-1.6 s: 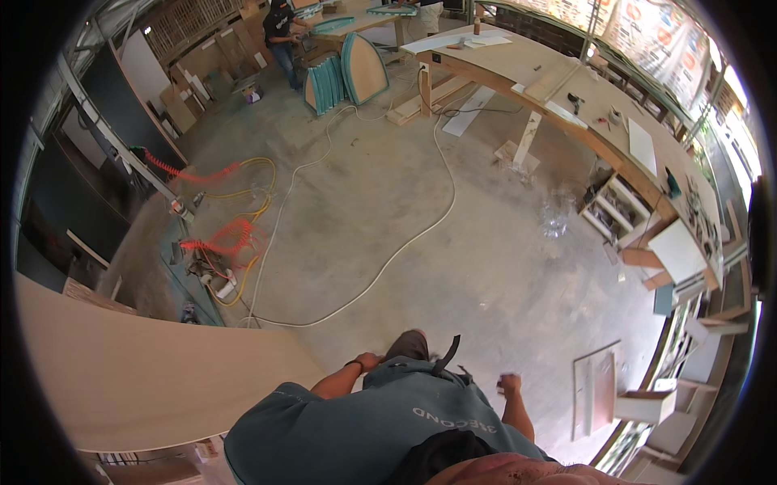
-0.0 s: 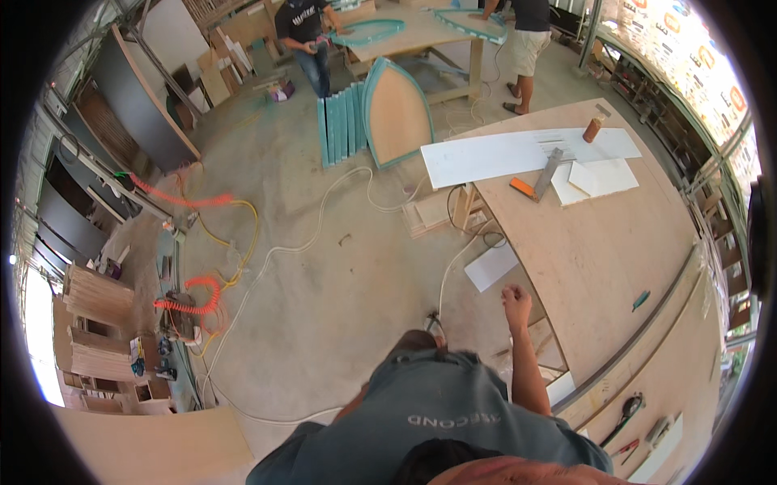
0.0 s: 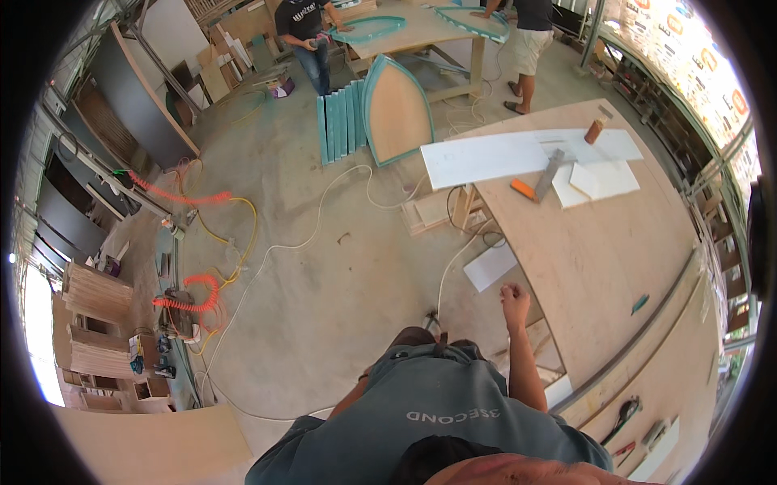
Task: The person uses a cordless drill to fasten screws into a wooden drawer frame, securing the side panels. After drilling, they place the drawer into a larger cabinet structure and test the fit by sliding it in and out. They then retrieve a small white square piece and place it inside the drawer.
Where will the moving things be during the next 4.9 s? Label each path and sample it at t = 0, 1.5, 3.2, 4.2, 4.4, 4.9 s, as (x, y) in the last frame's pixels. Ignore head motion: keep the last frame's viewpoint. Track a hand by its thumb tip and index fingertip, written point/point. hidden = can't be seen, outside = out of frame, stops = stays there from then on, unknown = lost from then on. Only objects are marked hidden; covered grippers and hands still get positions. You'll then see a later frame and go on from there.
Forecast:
small white square board: (585, 181) (508, 145) outside outside outside outside
left hand: (382, 369)/(380, 368) (433, 372)/(428, 377) outside outside outside outside
right hand: (507, 286)/(506, 284) (506, 163)/(509, 166) outside outside outside outside

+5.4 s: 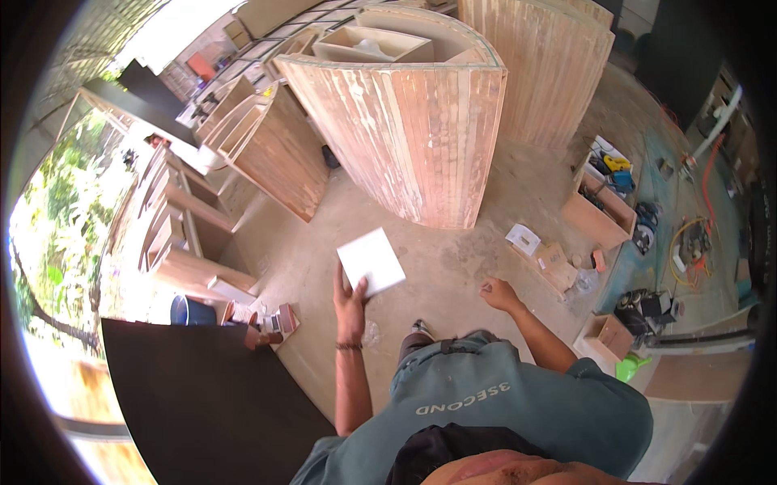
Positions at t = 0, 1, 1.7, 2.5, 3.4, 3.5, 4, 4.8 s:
small white square board: (370, 262) (422, 39) (431, 35) (434, 36) (429, 35) stops
left hand: (364, 279)/(340, 261) (416, 40)/(414, 36) (438, 47)/(431, 30) (434, 43)/(428, 38) (425, 43)/(424, 41) stops
right hand: (478, 293)/(481, 287) (477, 238)/(474, 240) (461, 217)/(460, 219) (458, 229)/(461, 235) (459, 233)/(461, 241) (459, 231)/(463, 239) (452, 235)/(453, 241) (454, 223)/(453, 229)

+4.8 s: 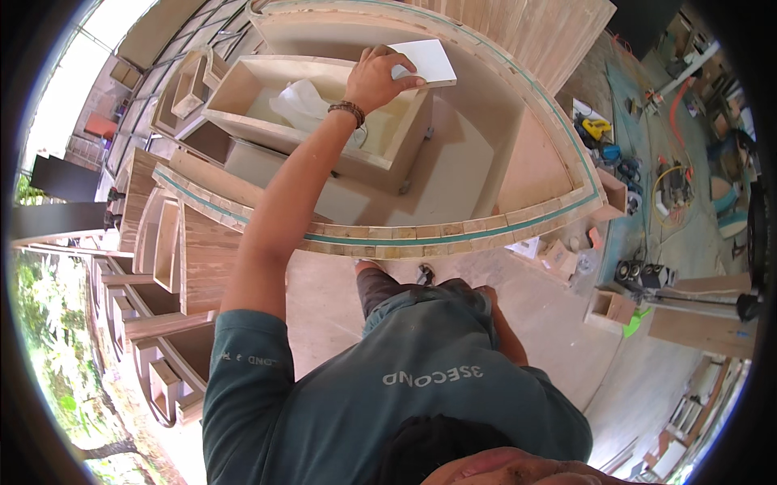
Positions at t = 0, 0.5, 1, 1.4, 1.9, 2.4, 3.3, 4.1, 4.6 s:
small white square board: (421, 63) (424, 63) (427, 64) (428, 64) (426, 64) (422, 79) (358, 155) (346, 169) (344, 170)
left hand: (423, 84)/(410, 71) (426, 84)/(408, 56) (427, 84)/(408, 55) (428, 84)/(409, 54) (428, 84)/(410, 53) (419, 104)/(402, 60) (333, 185)/(351, 132) (349, 155)/(364, 127) (348, 155)/(364, 129)

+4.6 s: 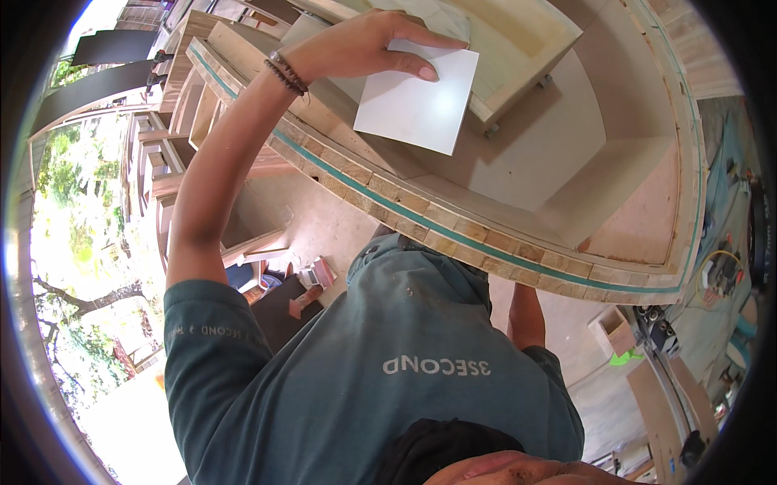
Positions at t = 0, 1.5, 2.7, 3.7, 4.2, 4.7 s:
small white square board: (416, 96) (229, 141) (213, 238) (200, 142) (206, 138) (201, 133)
left hand: (427, 79)/(458, 50) (186, 164)/(203, 139) (211, 251)/(213, 252) (197, 154)/(203, 155) (201, 150)/(208, 150) (196, 142)/(201, 139)
right hand: (514, 243)/(511, 242) (502, 218)/(501, 219) (213, 217)/(218, 219) (199, 136)/(202, 123) (207, 146)/(216, 141) (204, 137)/(210, 136)

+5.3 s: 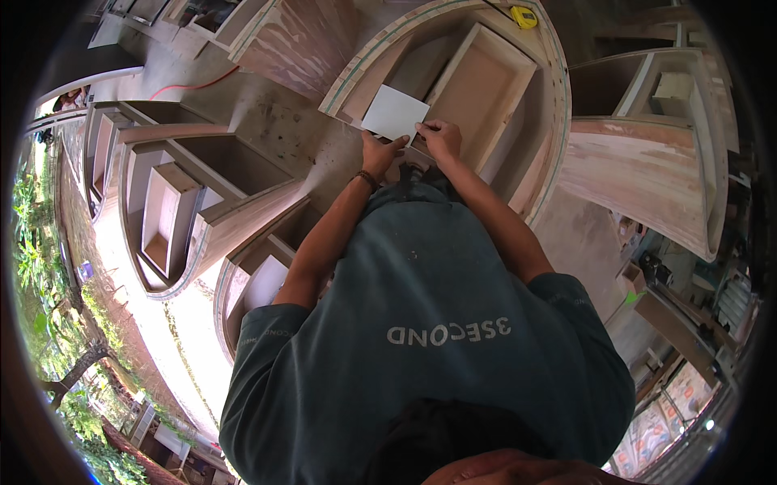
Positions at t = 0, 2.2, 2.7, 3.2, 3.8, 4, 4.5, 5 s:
small white square board: (395, 115) (389, 117) (396, 113) (388, 117) (271, 316) (264, 332) (254, 334) (259, 340)
left hand: (406, 138)/(381, 128) (356, 116)/(366, 119) (363, 114)/(370, 119) (370, 123)/(369, 122) (282, 324)/(283, 324) (274, 335)/(276, 336) (257, 334)/(269, 333) (263, 344)/(270, 335)
right hand: (416, 126)/(423, 128) (405, 129)/(413, 135) (413, 126)/(421, 134) (416, 128)/(424, 133) (384, 142)/(391, 140) (356, 155)/(362, 153) (291, 213)/(295, 208) (289, 222)/(291, 216)

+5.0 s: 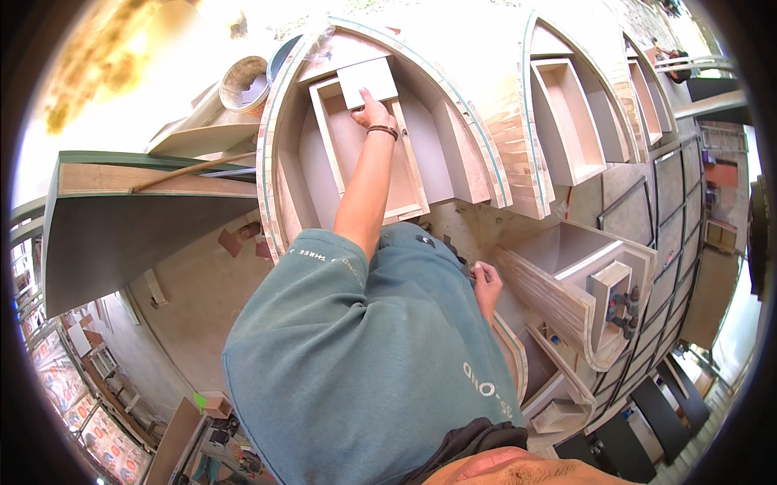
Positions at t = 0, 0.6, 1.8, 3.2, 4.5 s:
small white square board: (367, 82) (370, 82) (368, 82) (374, 92) (438, 177)
left hand: (361, 88)/(361, 100) (373, 81)/(378, 95) (387, 87)/(384, 94) (389, 103)/(387, 107) (430, 189)/(411, 172)
right hand: (477, 266)/(476, 264) (473, 263)/(472, 262) (462, 263)/(463, 260) (462, 264)/(463, 262) (447, 290)/(448, 288)

